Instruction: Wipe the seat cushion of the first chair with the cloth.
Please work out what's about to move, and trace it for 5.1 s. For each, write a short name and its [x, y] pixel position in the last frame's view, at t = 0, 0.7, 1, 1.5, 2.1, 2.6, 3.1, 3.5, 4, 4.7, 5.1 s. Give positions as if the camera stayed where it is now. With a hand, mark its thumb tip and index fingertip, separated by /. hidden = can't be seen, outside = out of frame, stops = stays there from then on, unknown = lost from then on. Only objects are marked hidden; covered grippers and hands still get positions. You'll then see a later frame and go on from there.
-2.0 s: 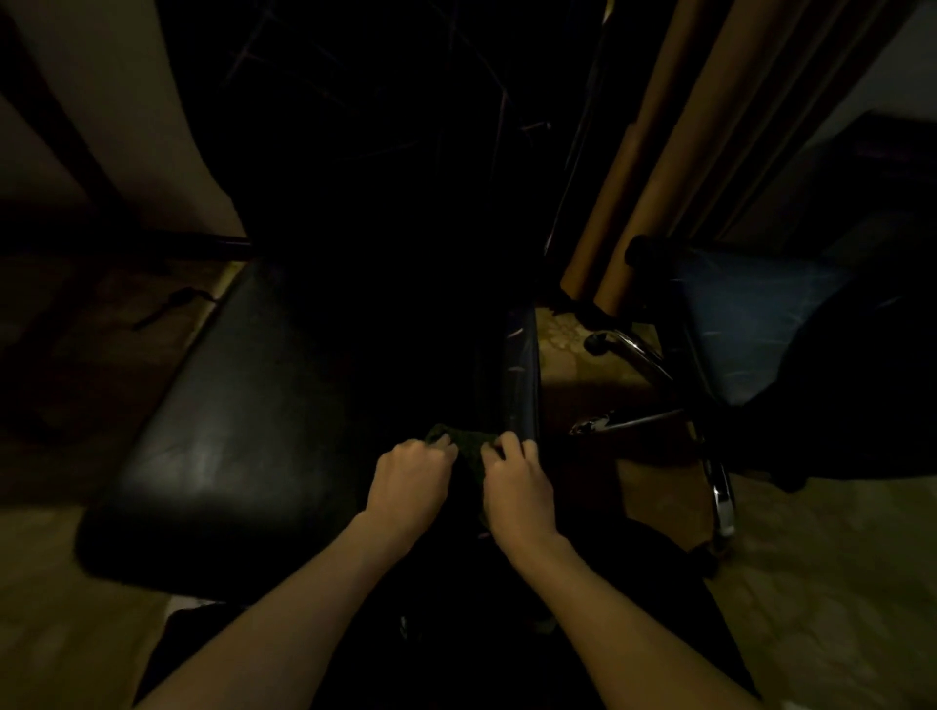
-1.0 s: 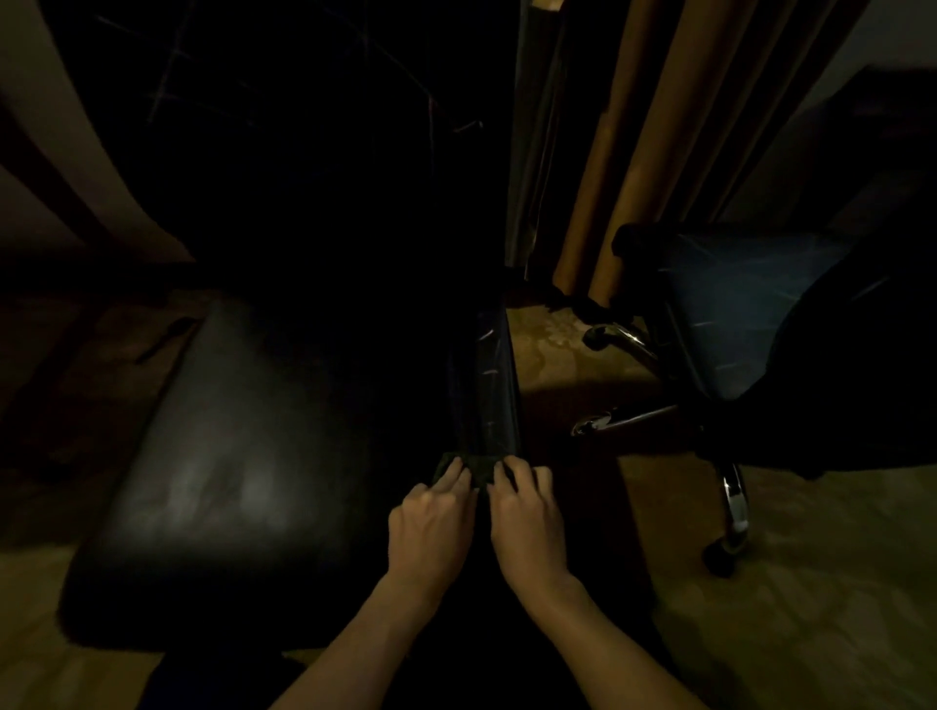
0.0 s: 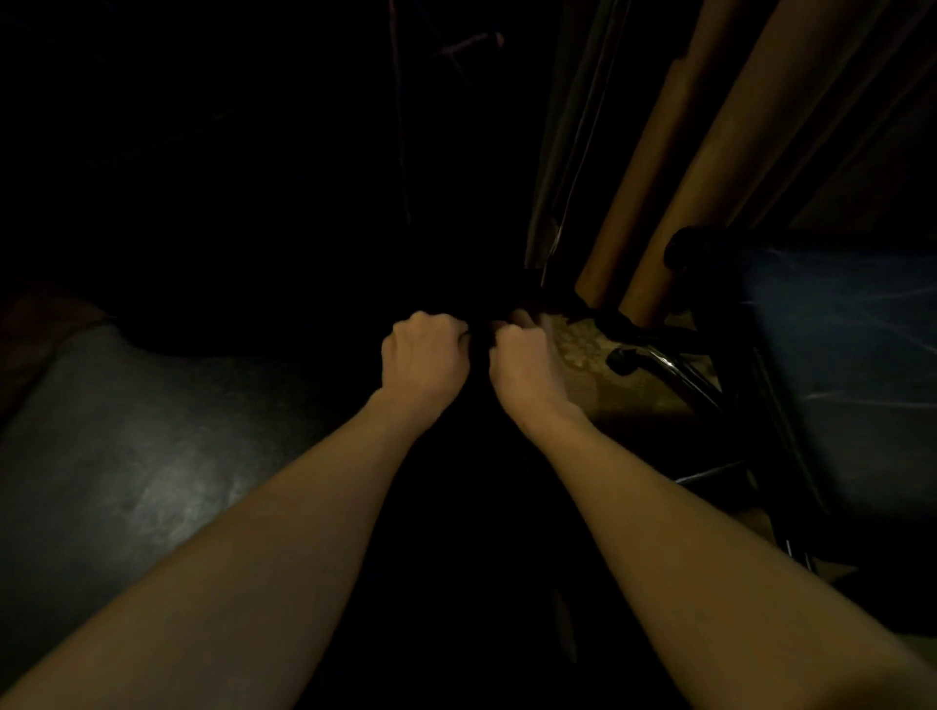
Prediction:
dark green cloth: [479, 340] outside outside [419, 699] [443, 341] [474, 354] [477, 430] [331, 349] outside outside outside
left hand: [459, 323]/[457, 330] [459, 567]/[459, 581] outside [430, 558]/[450, 501] [445, 338]/[455, 333] [470, 328]/[463, 328] [469, 406]/[477, 401] [390, 339]/[405, 339] [119, 327]/[144, 326] [3, 422]/[28, 388] [78, 410]/[96, 379]
right hand: [491, 343]/[485, 322] [512, 547]/[502, 495] outside/[481, 702] [476, 612]/[478, 555] [491, 349]/[480, 327] [512, 346]/[502, 353] [512, 421]/[511, 392] [445, 360]/[443, 345] [175, 343]/[178, 331] [88, 406]/[94, 383] [153, 389]/[152, 371]

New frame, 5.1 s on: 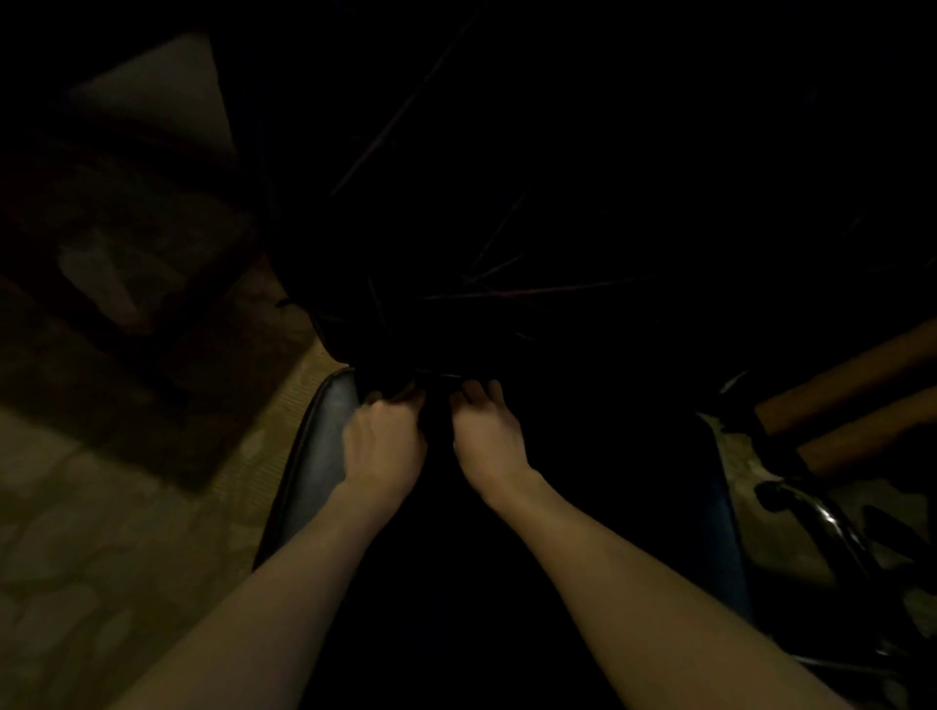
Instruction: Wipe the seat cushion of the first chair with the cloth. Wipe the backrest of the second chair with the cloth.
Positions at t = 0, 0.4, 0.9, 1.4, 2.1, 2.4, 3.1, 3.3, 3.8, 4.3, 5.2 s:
dark green cloth: [436, 411] [473, 429] outside outside hidden hidden hidden hidden hidden hidden hidden
black leather office chair: [520, 373] [520, 373] [520, 373] [520, 373] [519, 367] [523, 375] [529, 399] [541, 422] [605, 192] stops
left hand: [409, 421]/[419, 395] [425, 421]/[433, 384] [475, 609]/[503, 538] outside outside outside outside outside outside outside unknown
right hand: [464, 424]/[458, 404] [477, 426]/[468, 397] [556, 599]/[548, 533] outside outside outside outside outside outside outside unknown

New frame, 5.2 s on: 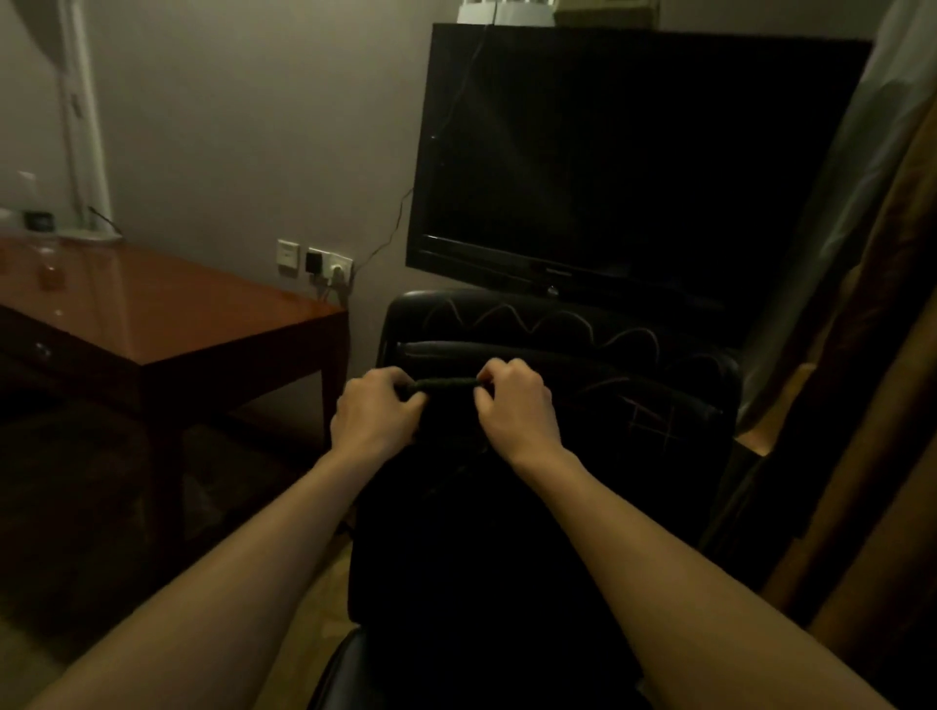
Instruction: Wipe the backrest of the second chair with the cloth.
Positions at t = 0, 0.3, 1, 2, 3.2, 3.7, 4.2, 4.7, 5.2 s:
dark green cloth: [445, 398] [426, 306] [443, 294] [473, 301] [600, 325] [740, 368] [690, 341] [750, 392] [747, 431]
left hand: [425, 391]/[423, 387] [410, 295]/[402, 296] [438, 323]/[435, 303] [462, 307]/[461, 299] [575, 323]/[575, 312] [707, 369]/[714, 347] [664, 337]/[667, 321] [723, 371]/[728, 363] [705, 412]/[703, 410]
right hand: [475, 383]/[479, 382] [458, 287]/[462, 272] [456, 319]/[455, 309] [485, 316]/[484, 311] [602, 334]/[600, 320] [721, 385]/[729, 371] [681, 345]/[681, 333] [727, 399]/[727, 387] [706, 436]/[704, 431]

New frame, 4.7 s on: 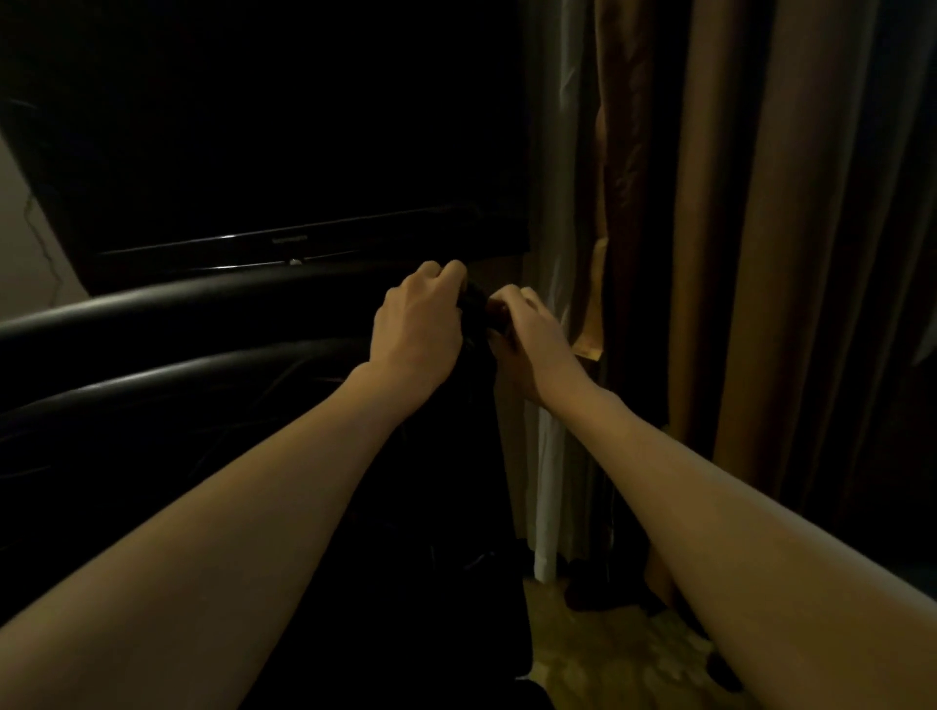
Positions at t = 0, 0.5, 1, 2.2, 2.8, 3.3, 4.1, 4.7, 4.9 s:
dark green cloth: [477, 315] [468, 381] [360, 324] outside outside outside outside [43, 687] outside
left hand: [455, 296]/[458, 281] [446, 365]/[447, 361] [342, 338]/[348, 325] outside outside outside outside [27, 682]/[24, 657] [46, 703]/[44, 671]
right hand: [489, 328]/[488, 311] [476, 390]/[468, 386] [387, 331]/[385, 316] outside outside outside outside outside outside

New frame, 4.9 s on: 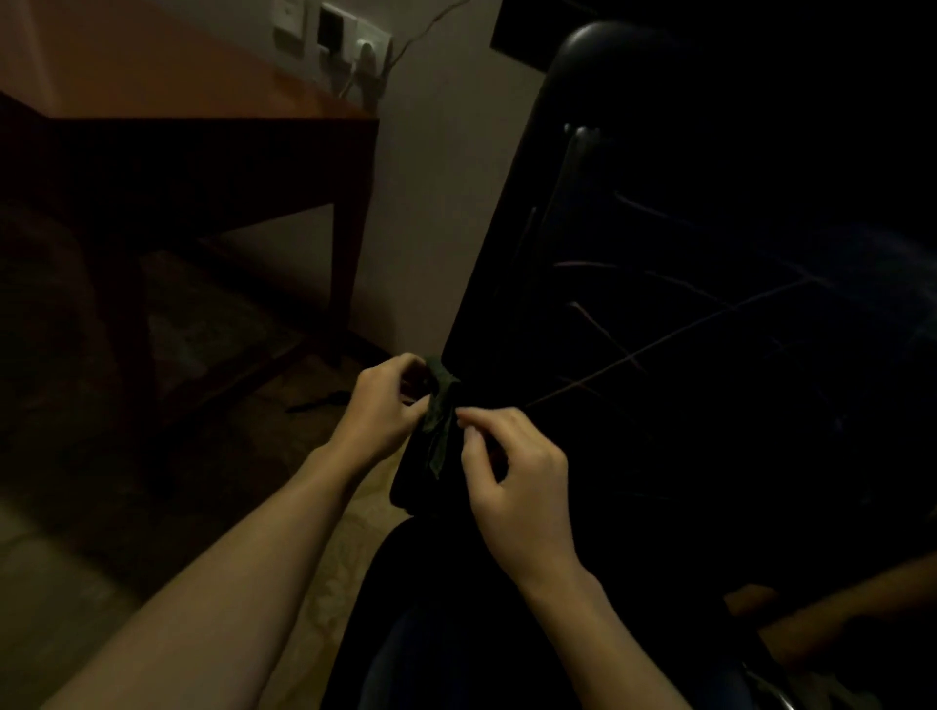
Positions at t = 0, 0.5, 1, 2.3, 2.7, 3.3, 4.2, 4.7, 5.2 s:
dark green cloth: [439, 407] [405, 458] [392, 490] [366, 537] [314, 588] [360, 496] [397, 403] [424, 354] [364, 531]
left hand: [435, 392]/[431, 366] [408, 454]/[409, 434] [394, 495]/[398, 475] [370, 549]/[359, 521] [290, 577]/[303, 555] [344, 472]/[335, 468] [376, 368]/[377, 369] [391, 321]/[390, 319] [346, 508]/[353, 512]
right hand: [466, 426]/[454, 405] [399, 559]/[386, 549] [397, 542]/[385, 535] [411, 550]/[417, 531] [347, 591]/[368, 564] [365, 508]/[375, 513] [413, 400]/[419, 418] [446, 359]/[459, 371] [378, 547]/[376, 536]

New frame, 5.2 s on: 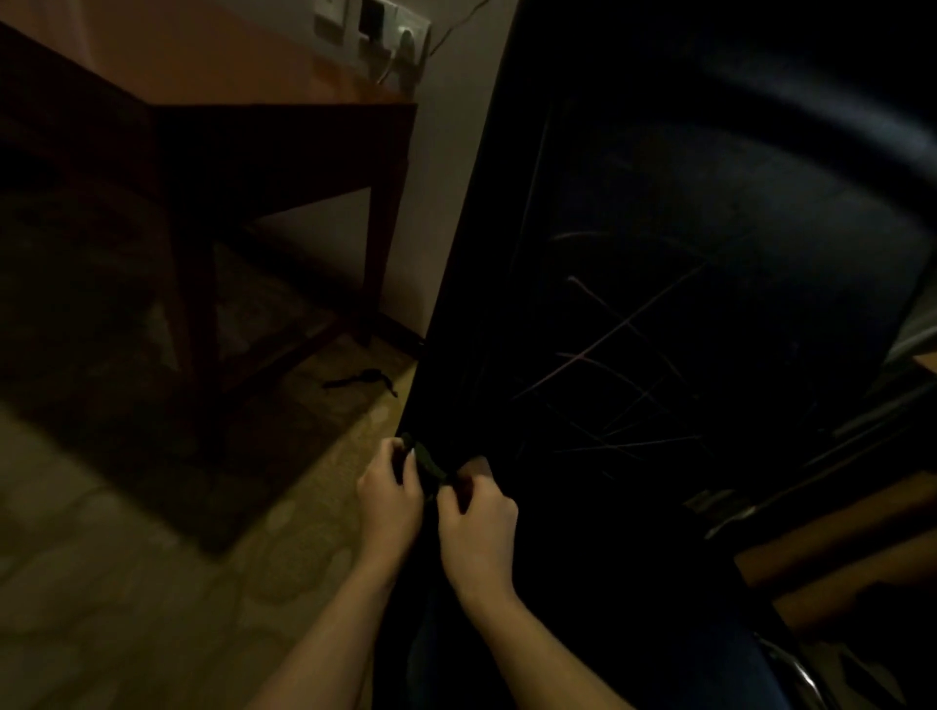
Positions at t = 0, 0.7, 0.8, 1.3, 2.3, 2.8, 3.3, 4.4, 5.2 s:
dark green cloth: [429, 470] [561, 339] [598, 294] [636, 118] [672, 130] [753, 160] [804, 178] outside outside
left hand: [410, 452]/[416, 456] [523, 298]/[504, 302] [558, 252]/[534, 237] [590, 70]/[575, 67] [651, 152]/[644, 125] [736, 177]/[740, 159] [773, 195]/[789, 161] outside outside
right hand: [445, 481]/[443, 472] [602, 317]/[612, 323] [658, 267]/[662, 273] [702, 71]/[715, 47] [720, 131]/[695, 139] [800, 167]/[774, 177] [846, 177]/[826, 182] outside outside

